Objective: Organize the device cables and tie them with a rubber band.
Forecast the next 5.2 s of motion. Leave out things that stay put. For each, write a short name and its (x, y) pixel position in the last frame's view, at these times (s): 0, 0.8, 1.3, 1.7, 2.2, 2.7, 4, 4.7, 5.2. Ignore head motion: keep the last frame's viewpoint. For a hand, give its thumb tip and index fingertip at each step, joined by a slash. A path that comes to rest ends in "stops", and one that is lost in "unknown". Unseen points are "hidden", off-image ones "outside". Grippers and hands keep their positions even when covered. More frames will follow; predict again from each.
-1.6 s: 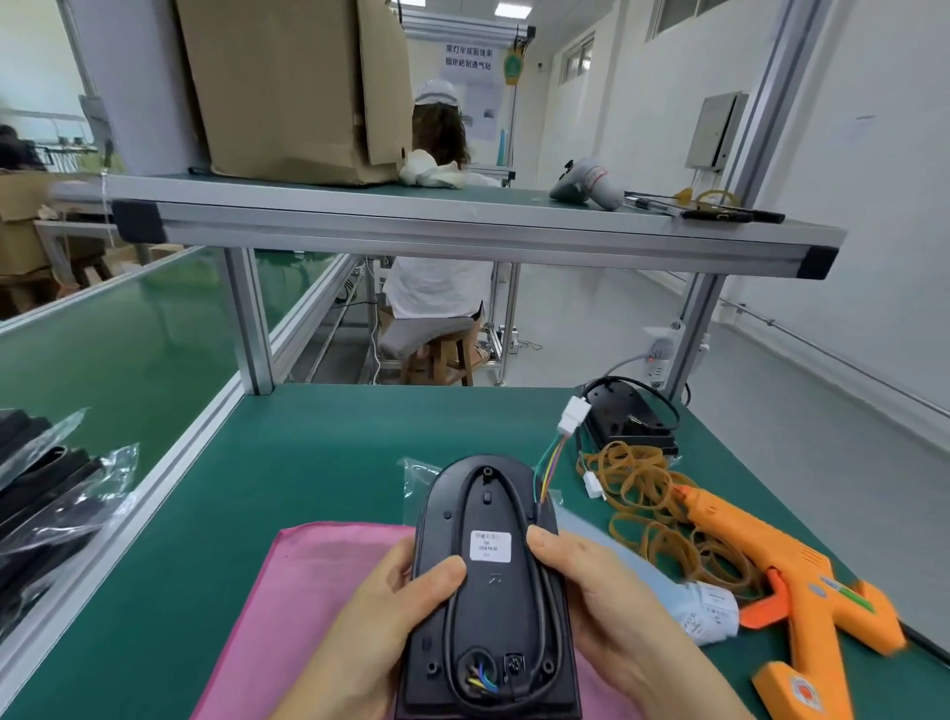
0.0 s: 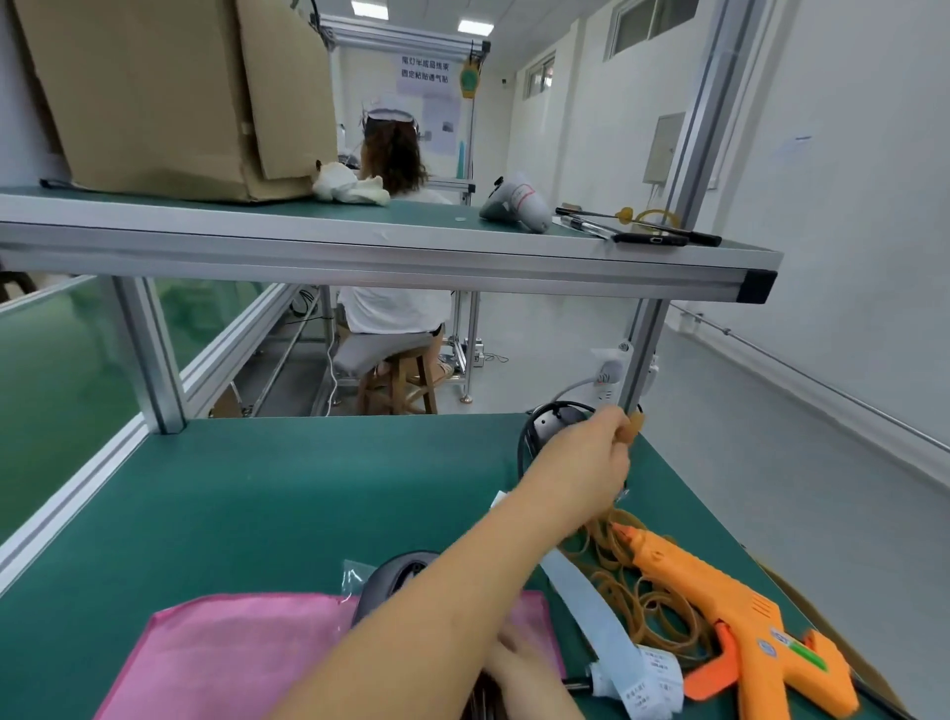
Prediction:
black device with cable: hidden (368, 717) (373, 719) (388, 708) outside (411, 717) (422, 689) (427, 669) (423, 679)
tan rubber band: (634, 426) (419, 535) (424, 525) (406, 543) (383, 568) (369, 576) (424, 626) (445, 595) (430, 596)
left hand: (618, 438)/(624, 441) (406, 541)/(419, 534) (416, 540)/(422, 544) (414, 594)/(438, 605) (375, 498)/(370, 503) (311, 573)/(311, 583) (371, 662)/(365, 693) (390, 629)/(357, 564) (392, 646)/(413, 633)

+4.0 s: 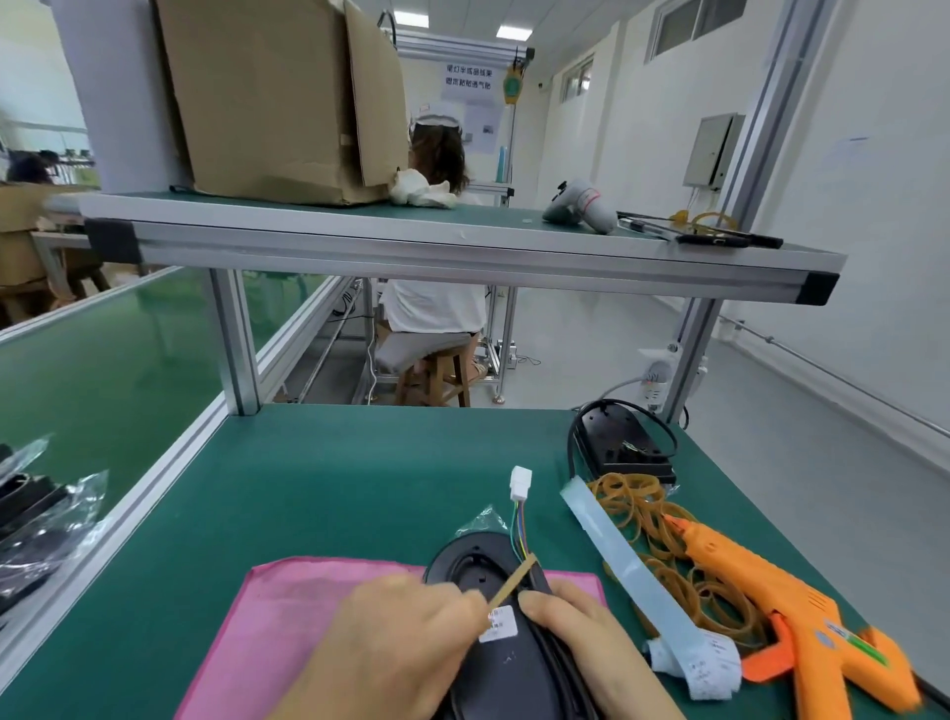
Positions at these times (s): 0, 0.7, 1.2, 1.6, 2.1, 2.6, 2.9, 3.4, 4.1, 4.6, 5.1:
black device with cable: (497, 646) (507, 624) (502, 633) (494, 644) (484, 633) (495, 647) (491, 647) (457, 615) (454, 622) (449, 618) (476, 600)
tan rubber band: (512, 580) (519, 563) (510, 559) (511, 585) (507, 599) (525, 626) (522, 609) (487, 570) (482, 585) (476, 592) (507, 567)
left hand: (468, 606)/(462, 633) (472, 587)/(437, 531) (478, 600)/(489, 595) (483, 634)/(479, 586) (457, 600)/(458, 575) (499, 617)/(474, 573) (500, 620)/(480, 562) (447, 586)/(453, 562) (453, 591)/(447, 554) (456, 567)/(445, 549) (341, 500)/(414, 567)
right hand: (516, 609)/(508, 609) (523, 590)/(529, 567) (555, 554)/(536, 539) (561, 583)/(564, 589) (564, 618)/(572, 621) (534, 554)/(565, 568) (529, 513)/(555, 532) (554, 523)/(553, 548) (489, 626)/(523, 605) (499, 591)/(527, 558) (517, 577)/(467, 569)

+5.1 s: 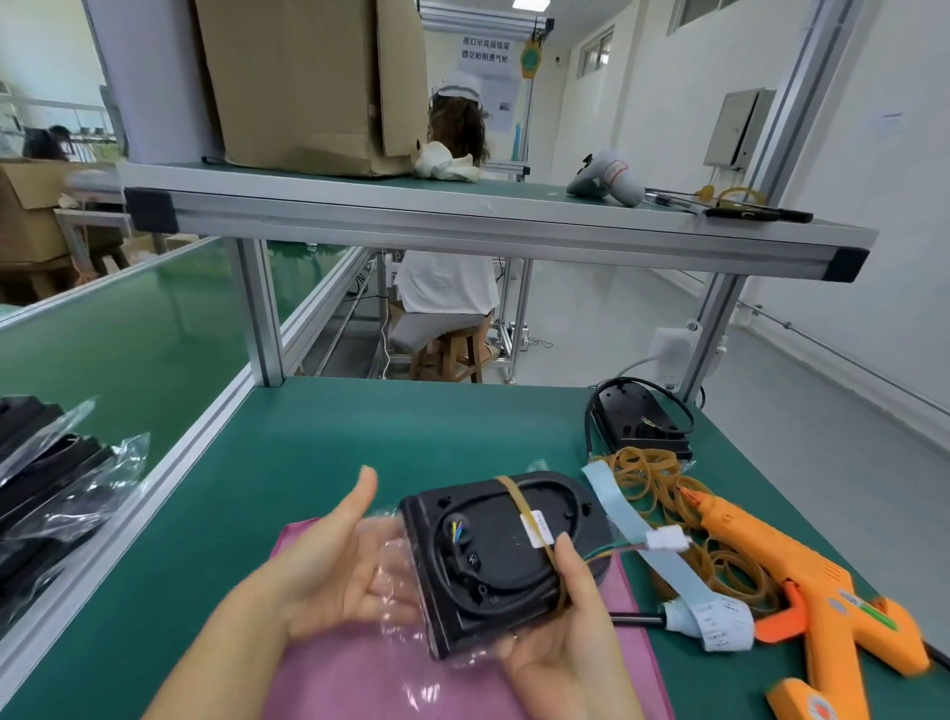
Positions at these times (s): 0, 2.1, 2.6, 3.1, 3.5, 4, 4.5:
black device with cable: (502, 557) (511, 615) (466, 587) (475, 592) (489, 613) (495, 612) (497, 622)
tan rubber band: (531, 527) (515, 598) (516, 617) (529, 620) (542, 629) (544, 640) (546, 642)
tan rubber band: hidden (695, 436) (511, 472) (513, 489) (507, 490) (498, 501) (472, 515)
left hand: (373, 461)/(442, 527) (666, 426)/(668, 424) (487, 465)/(488, 456) (499, 498)/(501, 488) (503, 452)/(488, 451) (463, 511)/(462, 512) (410, 525)/(408, 529)
right hand: (542, 536)/(493, 529) (660, 512)/(645, 530) (501, 577)/(515, 491) (505, 577)/(476, 544) (504, 576)/(482, 571) (526, 603)/(501, 580) (525, 599)/(506, 592)

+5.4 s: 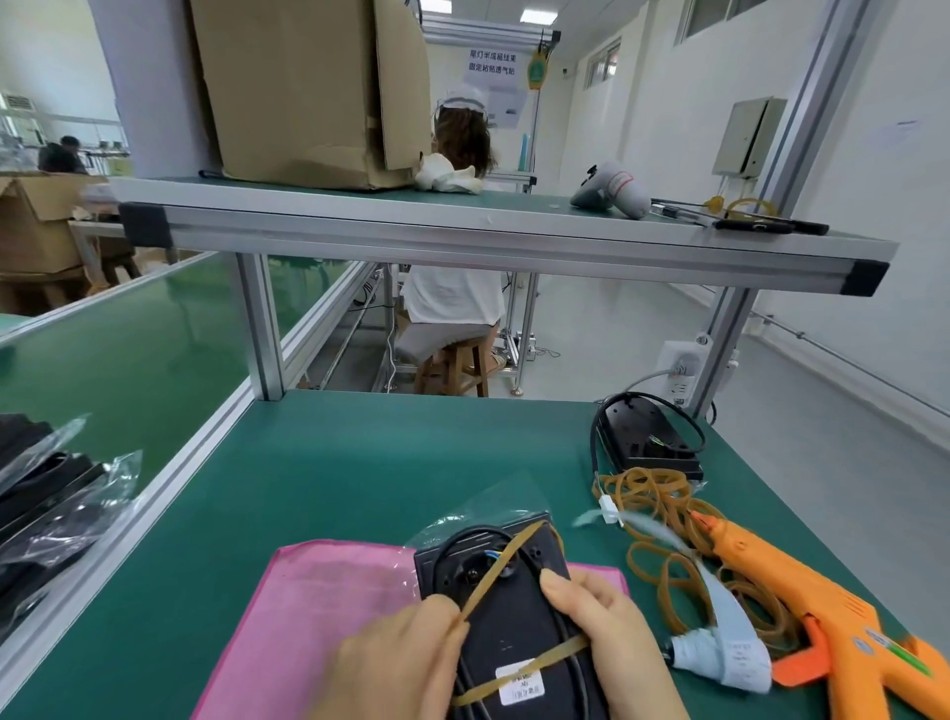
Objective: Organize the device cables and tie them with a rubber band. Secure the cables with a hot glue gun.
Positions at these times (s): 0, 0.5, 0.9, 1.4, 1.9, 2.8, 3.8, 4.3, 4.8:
black device with cable: (512, 646) (510, 650) (527, 641) (529, 618) (499, 615) (481, 625) (488, 650) (494, 654) (489, 619)
tan rubber band: (522, 671) (514, 671) (542, 626) (531, 631) (513, 632) (481, 639) (499, 641) (504, 642) (500, 606)
tan rubber band: (500, 566) (507, 552) (544, 561) (512, 563) (492, 560) (479, 565) (479, 580) (483, 581) (482, 550)
orange hot glue gun: (831, 609) (831, 609) (831, 609) (831, 609) (831, 609) (831, 609) (845, 631) (785, 582) (722, 529)
left hand: (468, 653)/(450, 676) (491, 585)/(465, 599) (539, 565)/(530, 581) (447, 567)/(428, 602) (483, 616)/(451, 548) (439, 610)/(466, 589) (457, 638)/(473, 641) (475, 649)/(494, 633) (474, 606)/(485, 584)
right hand: (530, 595)/(527, 597) (518, 590)/(520, 584) (520, 568)/(520, 578) (555, 562)/(538, 568) (544, 567)/(521, 561) (523, 573)/(547, 557) (788, 662)/(833, 688) unknown

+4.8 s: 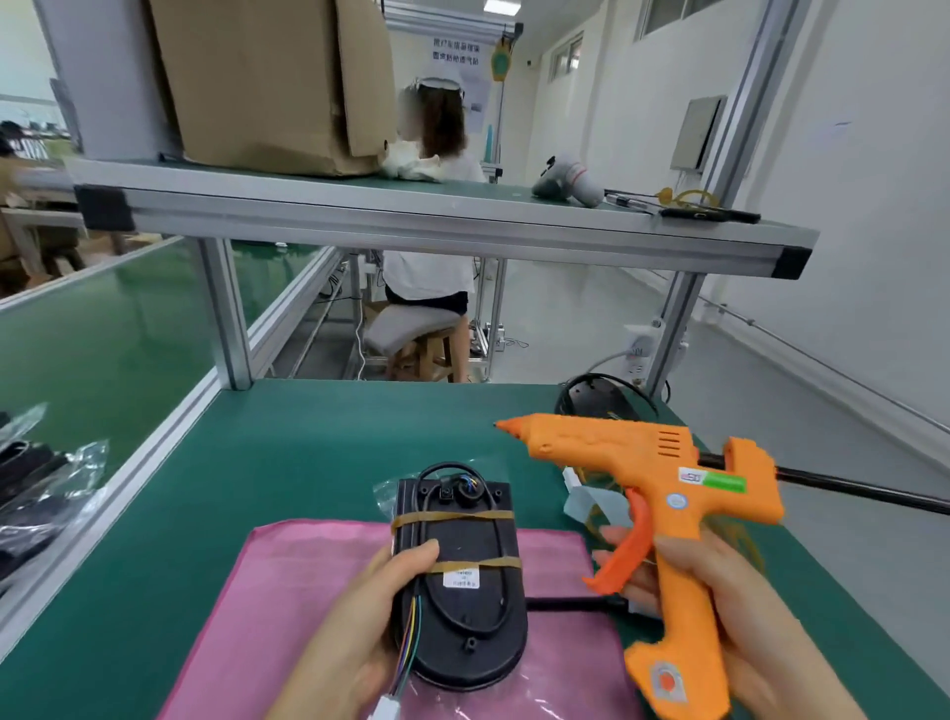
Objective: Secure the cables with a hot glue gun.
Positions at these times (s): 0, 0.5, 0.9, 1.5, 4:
orange hot glue gun: (665, 482) (629, 509) (629, 519) (615, 527) hidden
right hand: (647, 555)/(628, 533) (609, 585)/(599, 542) (604, 575)/(604, 540) (594, 608)/(585, 559) unknown

